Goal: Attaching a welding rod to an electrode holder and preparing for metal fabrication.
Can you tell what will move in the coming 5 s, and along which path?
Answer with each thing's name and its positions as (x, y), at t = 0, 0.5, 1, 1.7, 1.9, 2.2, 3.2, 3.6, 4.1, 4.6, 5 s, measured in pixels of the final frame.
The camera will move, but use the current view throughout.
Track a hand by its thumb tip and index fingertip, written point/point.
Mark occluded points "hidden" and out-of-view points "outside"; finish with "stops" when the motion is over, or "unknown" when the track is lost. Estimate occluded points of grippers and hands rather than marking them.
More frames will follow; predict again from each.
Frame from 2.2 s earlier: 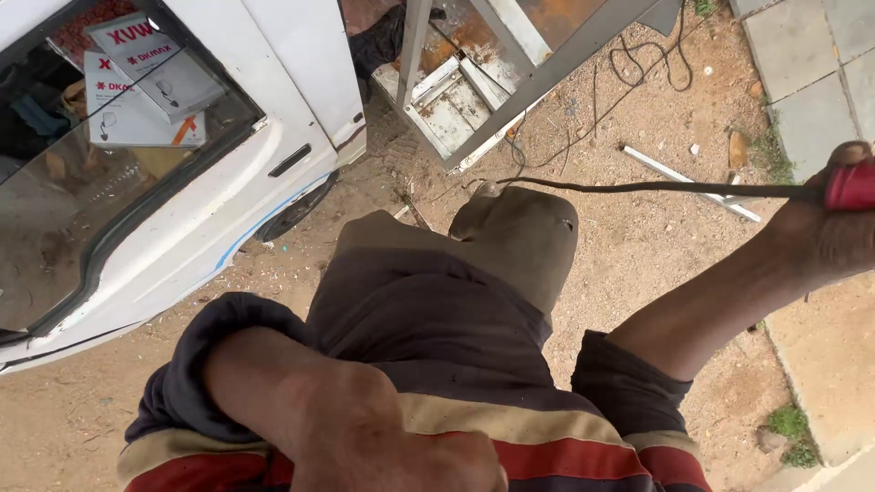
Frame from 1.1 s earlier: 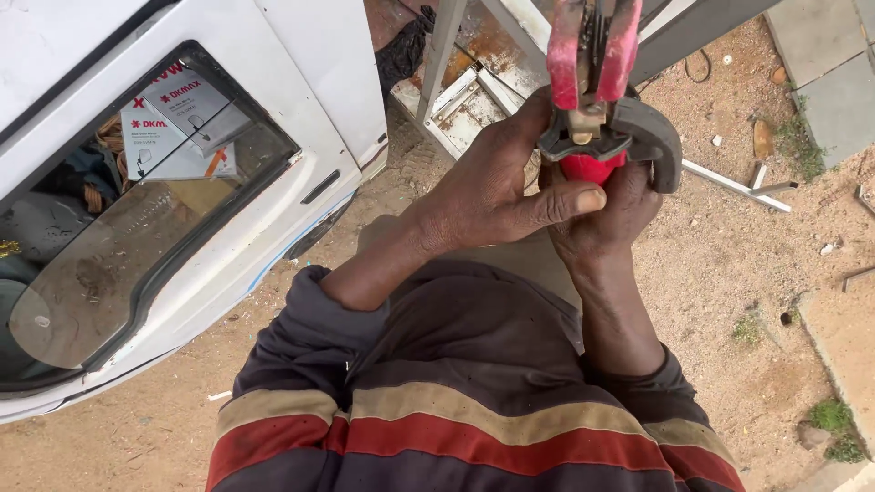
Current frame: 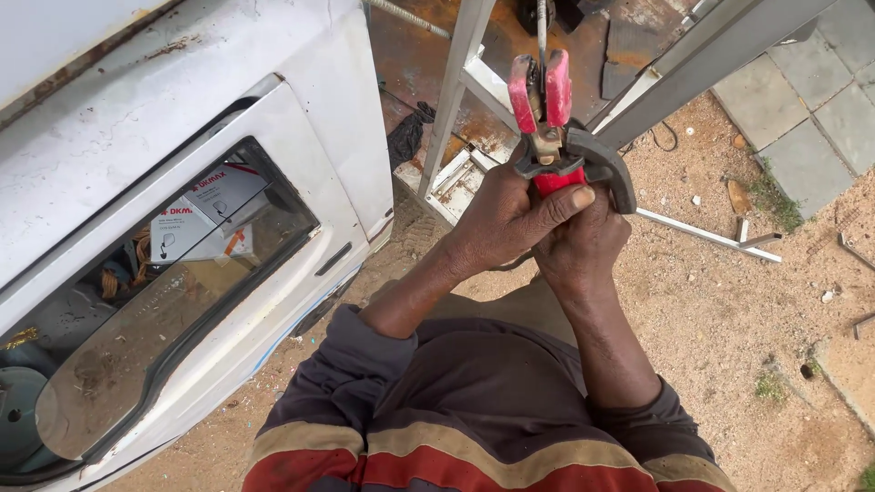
red electrode holder with welding rod: (551, 142) (545, 171) (551, 165) (557, 166) (557, 168) (560, 170) (557, 159) stops

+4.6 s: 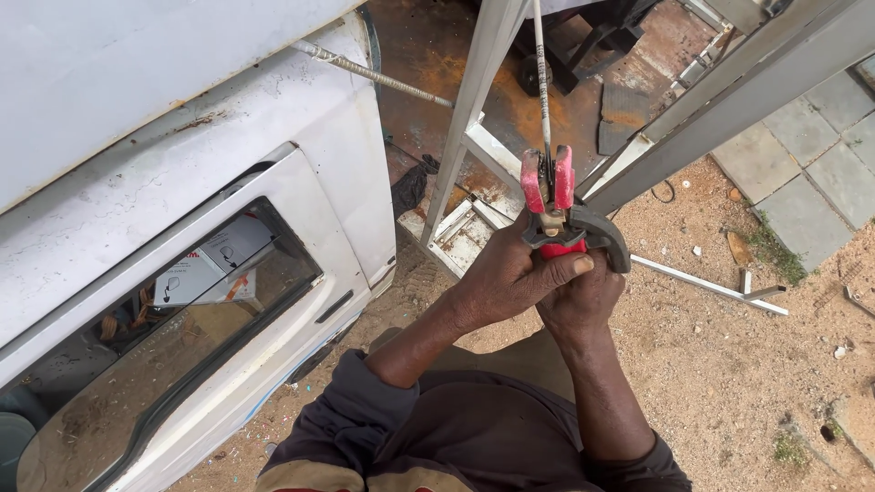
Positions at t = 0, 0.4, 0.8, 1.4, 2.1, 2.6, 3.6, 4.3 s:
red electrode holder with welding rod: (555, 220) (557, 221) (551, 230) (565, 222) (561, 231) (557, 226) (562, 243) (568, 218)
left hand: (583, 269)/(580, 228) (584, 269)/(580, 235) (579, 276)/(579, 239) (582, 272)/(581, 230) (585, 277)/(586, 242) (580, 269)/(580, 237) (577, 285)/(576, 248) (580, 269)/(579, 223)

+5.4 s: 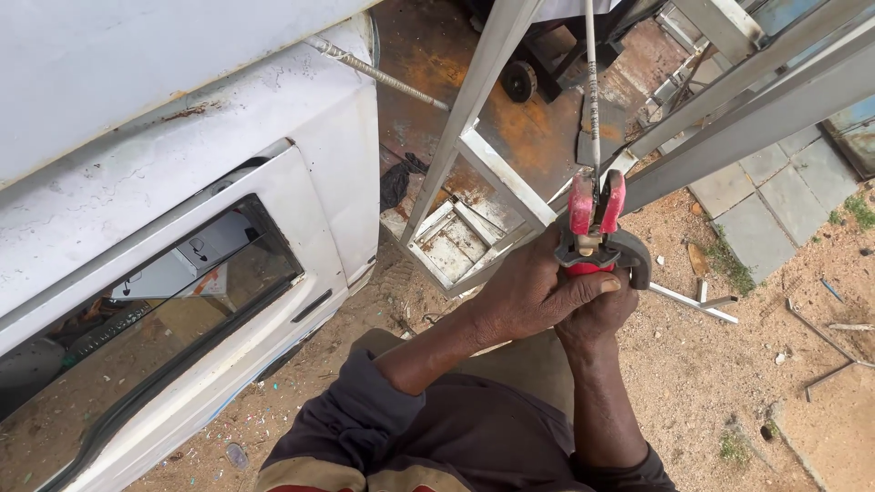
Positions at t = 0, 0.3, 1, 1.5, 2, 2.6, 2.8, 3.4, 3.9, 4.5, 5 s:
red electrode holder with welding rod: (592, 239) (587, 231) (576, 235) (583, 228) (580, 234) (598, 242) (586, 237) (585, 228) (605, 243) (584, 220) (587, 227)
left hand: (611, 290)/(603, 237) (604, 281)/(597, 229) (593, 283)/(589, 240) (593, 281)/(587, 227) (600, 281)/(592, 235) (613, 291)/(605, 248) (608, 283)/(598, 236) (606, 276)/(596, 227) (616, 289)/(610, 245) (603, 267)/(595, 224) (606, 274)/(601, 234)

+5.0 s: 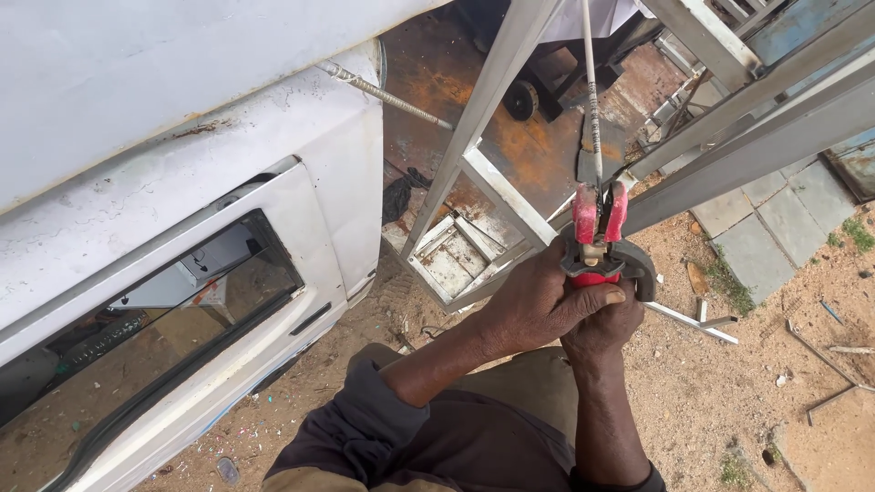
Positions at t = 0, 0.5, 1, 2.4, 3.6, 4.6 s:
red electrode holder with welding rod: (596, 250) (595, 244) (598, 248) (694, 254) (748, 183) (755, 176)
left hand: (616, 299)/(610, 257) (616, 295)/(609, 250) (619, 297)/(608, 252) (658, 333)/(646, 258) (717, 291)/(704, 216) (723, 290)/(709, 223)
right hand: (560, 271)/(591, 257) (562, 268)/(590, 252) (563, 270)/(597, 253) (623, 284)/(656, 258) (673, 243)/(713, 226) (673, 240)/(717, 229)

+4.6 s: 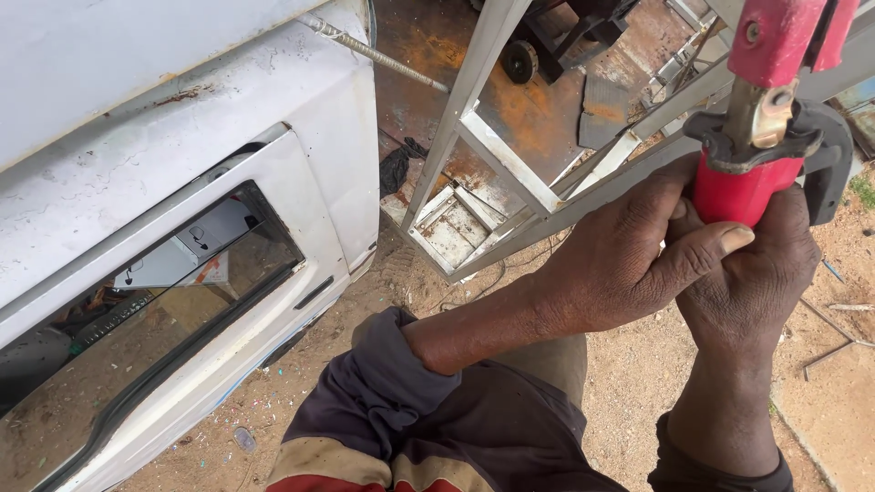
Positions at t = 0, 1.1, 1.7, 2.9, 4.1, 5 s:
red electrode holder with welding rod: (763, 126) (790, 130) (774, 105) (732, 186) (767, 127) (771, 144)
left hand: (724, 251)/(712, 180) (766, 245)/(738, 158) (740, 231)/(724, 153) (707, 269)/(693, 185) (741, 241)/(719, 156) (729, 260)/(715, 183)
right hand: (672, 200)/(720, 187) (695, 200)/(745, 185) (681, 188)/(728, 179) (677, 232)/(688, 207) (687, 202)/(730, 190) (684, 210)/(728, 204)

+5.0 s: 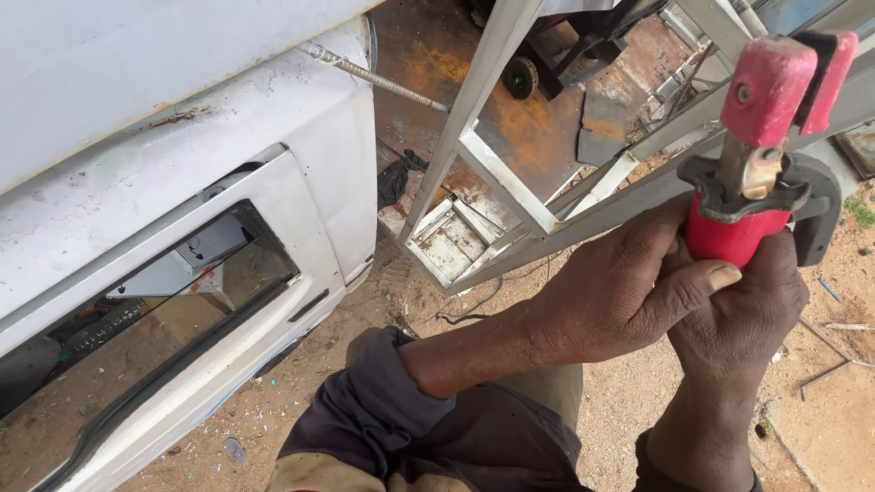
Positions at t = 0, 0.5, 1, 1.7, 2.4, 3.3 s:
red electrode holder with welding rod: (755, 175) (752, 157) (751, 154) (751, 158) (610, 228) (593, 224)
left hand: (714, 287)/(702, 210) (715, 269)/(703, 199) (718, 266)/(704, 196) (713, 271)/(702, 203) (591, 285)/(580, 236) (595, 269)/(583, 227)
right hand: (671, 235)/(715, 230) (667, 217)/(714, 217) (668, 223)/(718, 218) (666, 229)/(712, 226) (581, 254)/(591, 239) (555, 243)/(584, 227)

